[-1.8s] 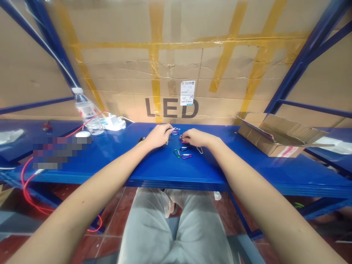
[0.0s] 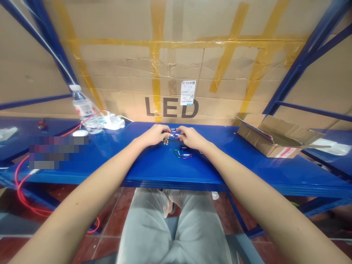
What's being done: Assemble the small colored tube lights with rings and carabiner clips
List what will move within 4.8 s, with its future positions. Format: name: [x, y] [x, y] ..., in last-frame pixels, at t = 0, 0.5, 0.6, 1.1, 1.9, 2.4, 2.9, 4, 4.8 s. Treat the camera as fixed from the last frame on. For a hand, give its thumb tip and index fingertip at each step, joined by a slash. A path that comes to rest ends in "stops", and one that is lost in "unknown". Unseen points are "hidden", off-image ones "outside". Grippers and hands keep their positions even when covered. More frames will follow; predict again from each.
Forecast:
left hand: [170, 134]/[171, 135] [175, 130]/[178, 128] [173, 127]/[179, 126] [169, 115]/[175, 115] [159, 111]/[176, 117] stops
right hand: [181, 136]/[176, 134] [177, 133]/[179, 137] [179, 132]/[180, 136] [174, 133]/[170, 135] [178, 131]/[174, 135] stops

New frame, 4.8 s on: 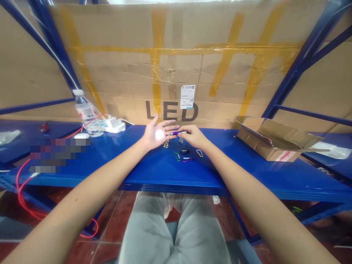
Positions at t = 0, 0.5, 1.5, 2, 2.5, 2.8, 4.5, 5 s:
purple tube light: [178, 133] [178, 132] [179, 130] [178, 132] [171, 133] [168, 137] [164, 138] [164, 138]
left hand: [158, 113]/[176, 120] [158, 113]/[176, 120] [160, 113]/[177, 120] [177, 135]/[177, 132] [166, 133]/[167, 134] [163, 137]/[164, 138] unknown

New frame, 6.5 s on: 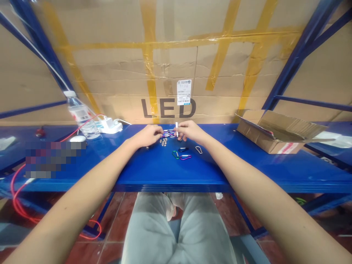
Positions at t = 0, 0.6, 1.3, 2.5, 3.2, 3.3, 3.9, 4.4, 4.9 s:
left hand: [163, 134]/[164, 136] [160, 141]/[162, 142] [160, 142]/[161, 142] [174, 133]/[173, 132] [172, 130]/[171, 129] [168, 129]/[168, 129] [167, 143]/[169, 144] [170, 141]/[169, 145] [171, 137]/[170, 140]
right hand: [175, 130]/[175, 133] [174, 135]/[173, 135] [173, 137]/[173, 137] [175, 133]/[172, 133] [177, 132]/[172, 132] [179, 133]/[172, 134] [183, 133]/[178, 134] stops

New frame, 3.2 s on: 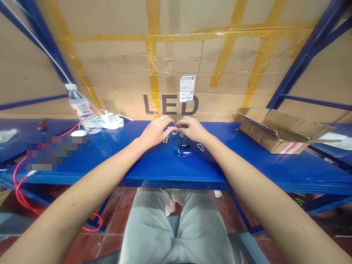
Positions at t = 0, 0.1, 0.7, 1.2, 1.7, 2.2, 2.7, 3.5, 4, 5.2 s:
left hand: [174, 127]/[173, 126] [170, 125]/[170, 126] [168, 139]/[170, 141] [171, 138]/[170, 142] [172, 134]/[171, 137] [173, 138]/[174, 140] [169, 138]/[170, 141] [170, 124]/[169, 126] [170, 126]/[170, 126] [177, 128]/[178, 127]
right hand: [179, 129]/[173, 128] [181, 130]/[174, 131] [185, 130]/[179, 131] [184, 131]/[178, 132] [184, 131]/[179, 133] [184, 132]/[179, 133] [184, 132]/[179, 134] [179, 133]/[177, 134] [177, 133]/[176, 133] [177, 132]/[174, 130]

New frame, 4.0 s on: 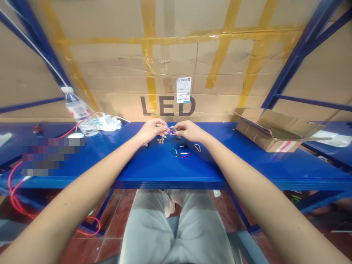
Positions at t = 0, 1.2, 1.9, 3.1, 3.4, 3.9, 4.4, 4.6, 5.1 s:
silver tube light: [172, 130] [174, 128] [173, 128] [181, 129] [180, 129] [175, 128] stops
left hand: [167, 127]/[167, 127] [174, 130]/[175, 128] [168, 123]/[169, 123] [172, 142]/[174, 143] [170, 142]/[172, 143] [171, 129]/[171, 129] [174, 130]/[173, 131] stops
right hand: [175, 134]/[173, 134] [174, 133]/[171, 131] [176, 132]/[172, 130] [186, 129]/[179, 130] [185, 131]/[177, 130] [178, 132]/[175, 132] [178, 133]/[174, 133] [177, 133]/[174, 133] [179, 131]/[174, 130]

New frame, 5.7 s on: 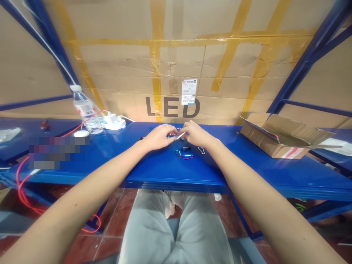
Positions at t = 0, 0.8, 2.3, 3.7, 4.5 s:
silver tube light: [181, 136] [181, 128] stops
left hand: [176, 138]/[177, 135] [173, 140]/[174, 141] [182, 133]/[181, 132] [177, 132]/[175, 133] [177, 128]/[179, 130]
right hand: [184, 135]/[177, 137] [184, 130]/[181, 129] [181, 134]/[177, 131] [179, 134]/[178, 131] [181, 133]/[179, 128]

